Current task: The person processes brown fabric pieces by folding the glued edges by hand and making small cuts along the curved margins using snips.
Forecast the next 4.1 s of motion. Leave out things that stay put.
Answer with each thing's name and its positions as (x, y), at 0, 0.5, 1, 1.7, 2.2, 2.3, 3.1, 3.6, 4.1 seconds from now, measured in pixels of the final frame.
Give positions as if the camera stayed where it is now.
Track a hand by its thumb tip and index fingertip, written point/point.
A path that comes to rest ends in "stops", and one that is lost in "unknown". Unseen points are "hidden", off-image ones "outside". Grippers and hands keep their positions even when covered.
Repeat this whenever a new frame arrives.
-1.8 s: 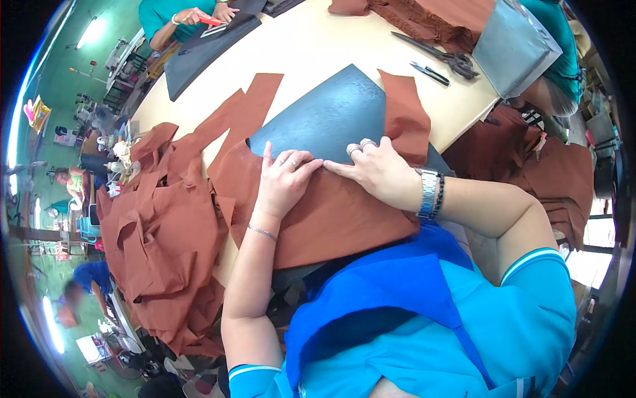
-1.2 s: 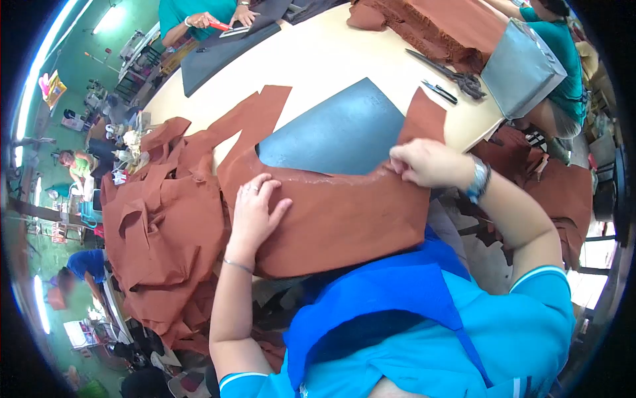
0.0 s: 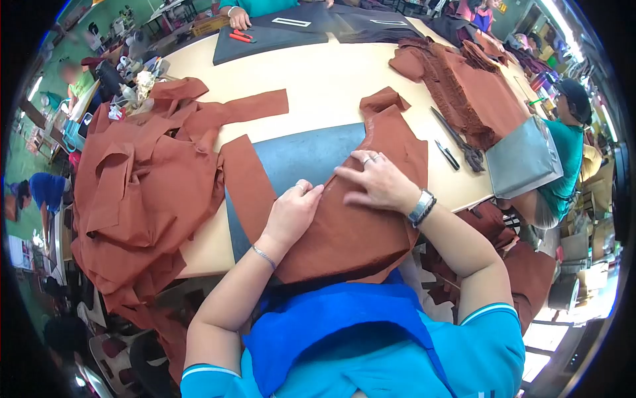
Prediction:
brown fabric piece: (348, 224) (348, 231) (338, 230) (334, 226) (334, 224) (333, 225) (329, 224) (332, 225) (337, 224)
left hand: (318, 196)/(321, 188) (317, 199)/(318, 191) (294, 214)/(297, 208) (275, 213)/(274, 209) (262, 208)/(265, 207) (259, 208)/(263, 209) (254, 210)/(259, 209) (252, 207)/(258, 207) (270, 257)/(242, 248)
right hand: (348, 199)/(340, 168) (334, 214)/(330, 180) (326, 228)/(324, 189) (312, 240)/(303, 206) (309, 241)/(302, 205) (308, 241)/(301, 205) (291, 249)/(280, 205) (291, 252)/(281, 205) (311, 242)/(314, 199)

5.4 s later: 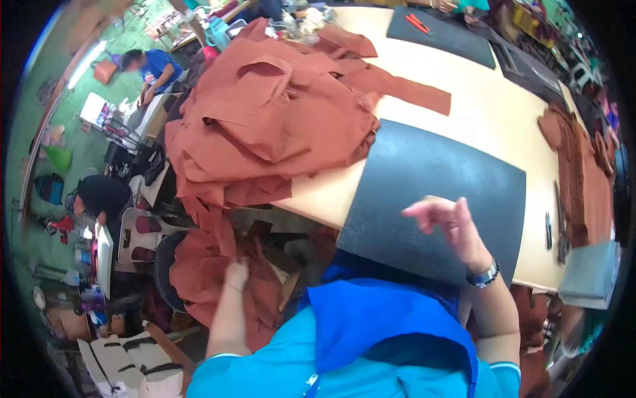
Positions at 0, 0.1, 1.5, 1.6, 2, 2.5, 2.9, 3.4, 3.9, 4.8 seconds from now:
brown fabric piece: (219, 284) (244, 249) stops
brown fabric piece: (268, 99) (268, 99) (338, 72) (386, 134) (448, 190) (497, 129) (463, 121) (462, 128) (458, 139) (448, 141)
small black thread snips: (549, 230) (549, 230) (549, 230) (549, 230) (549, 230) (546, 230) (545, 231) (482, 205) (477, 211) (473, 199)
left hand: (241, 255)/(231, 255) (252, 256)/(241, 258) (384, 89)/(383, 88) (446, 183)/(445, 182) (406, 184)/(408, 155) (397, 39)/(384, 26) (426, 168)/(409, 132) (444, 201)/(440, 185) (433, 181)/(437, 172) (431, 185)/(433, 167)
right hand: (468, 196)/(408, 217) (481, 190)/(434, 204) (482, 199)/(489, 182) (468, 212)/(485, 184) (493, 239)/(493, 231) (576, 173)/(573, 170) (544, 234)/(547, 224) (471, 217)/(484, 205) (476, 193)/(462, 204) (473, 180)/(458, 190)

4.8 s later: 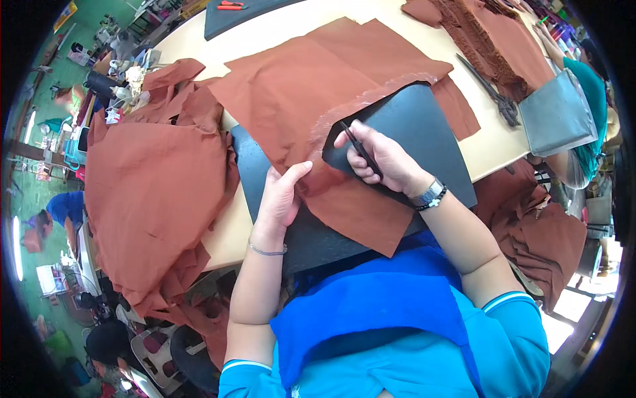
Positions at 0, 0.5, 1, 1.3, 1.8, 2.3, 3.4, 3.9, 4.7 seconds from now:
brown fabric piece: (308, 99) (312, 97) (312, 98) (312, 98) (317, 99) (327, 103) (287, 114) stops
small black thread snips: (360, 148) (355, 148) (354, 149) (354, 149) (356, 150) (360, 132) (377, 136) (367, 132) (364, 133)
left hand: (309, 164)/(303, 140) (306, 167)/(300, 139) (306, 167)/(301, 139) (305, 165)/(301, 140) (306, 164)/(302, 141) (314, 211)/(306, 187) (334, 128)/(329, 127) stops
right hand: (348, 127)/(341, 147) (348, 128)/(334, 152) (348, 128)/(339, 151) (348, 129)/(340, 154) (347, 131)/(341, 155) (346, 152)/(356, 137) (366, 114)/(355, 134) (361, 115)/(352, 135) (353, 115)/(347, 135)

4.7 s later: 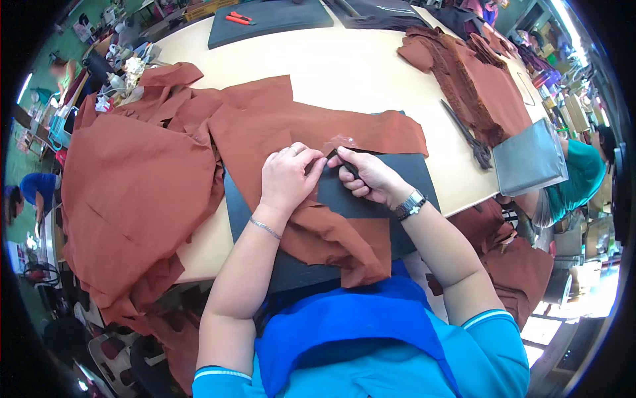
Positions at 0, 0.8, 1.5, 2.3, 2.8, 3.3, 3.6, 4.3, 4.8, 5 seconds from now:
brown fabric piece: (278, 139) (300, 150) (299, 192) (323, 215) (331, 219) (324, 223) (319, 223) (339, 223) (367, 222) (380, 212)
small black thread snips: (350, 167) (457, 156) stops
left hand: (322, 159)/(318, 158) (280, 140)/(273, 135) (320, 210)/(314, 156) (376, 198)/(368, 188) (359, 185)/(365, 184) (345, 183)/(357, 183) (335, 178)/(346, 179) (325, 168)/(334, 161) (324, 247)/(306, 196) (345, 256)/(343, 208)
right hand: (343, 149)/(334, 167) (378, 203)/(372, 193) (413, 188)/(422, 181) (410, 159)/(413, 146) (400, 189)/(392, 184) (396, 201)/(386, 186) (385, 204)/(376, 186) (377, 202)/(370, 187) (421, 138)/(419, 128) (387, 154)/(383, 141)

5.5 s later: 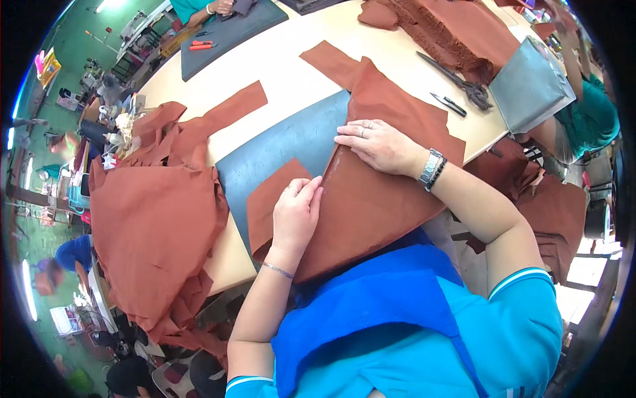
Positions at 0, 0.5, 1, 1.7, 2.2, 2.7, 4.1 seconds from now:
brown fabric piece: (368, 194) (368, 202) (362, 207) (361, 199) (361, 201) (358, 202) (324, 216)
left hand: (320, 189)/(319, 179) (318, 196)/(317, 186) (308, 220)/(307, 211) (262, 226)/(251, 223) (297, 230)/(292, 222) (278, 235)/(284, 231) (257, 266)/(243, 263)
right hand: (356, 151)/(341, 139) (354, 199)/(335, 148) (336, 216)/(322, 181) (328, 246)/(315, 201) (328, 249)/(312, 206) (320, 257)/(303, 216) (305, 262)/(284, 224)

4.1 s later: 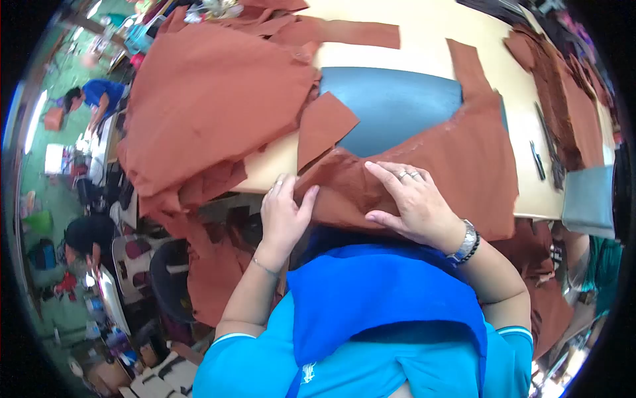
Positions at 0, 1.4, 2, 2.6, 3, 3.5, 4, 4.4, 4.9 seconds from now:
brown fabric piece: (422, 179) (227, 270) stops
brown fabric piece: (214, 104) (214, 104) (219, 84) (421, 109) (452, 223) (435, 88) (431, 89) (436, 97) (429, 99)
small black thread snips: (537, 160) (537, 160) (537, 160) (537, 160) (537, 160) (537, 160) (536, 167) (537, 172) (522, 165)
left hand: (315, 187)/(299, 176) (190, 241)/(181, 245) (206, 68)/(197, 68) (378, 161)/(384, 138) (186, 105)/(168, 75) (345, 38)/(315, 26) (349, 168)/(298, 120) (347, 180)/(339, 164) (387, 159)/(396, 148)
right hand: (375, 211)/(378, 162) (425, 135)/(424, 118) (427, 134)/(427, 120) (503, 137)/(499, 130) unknown

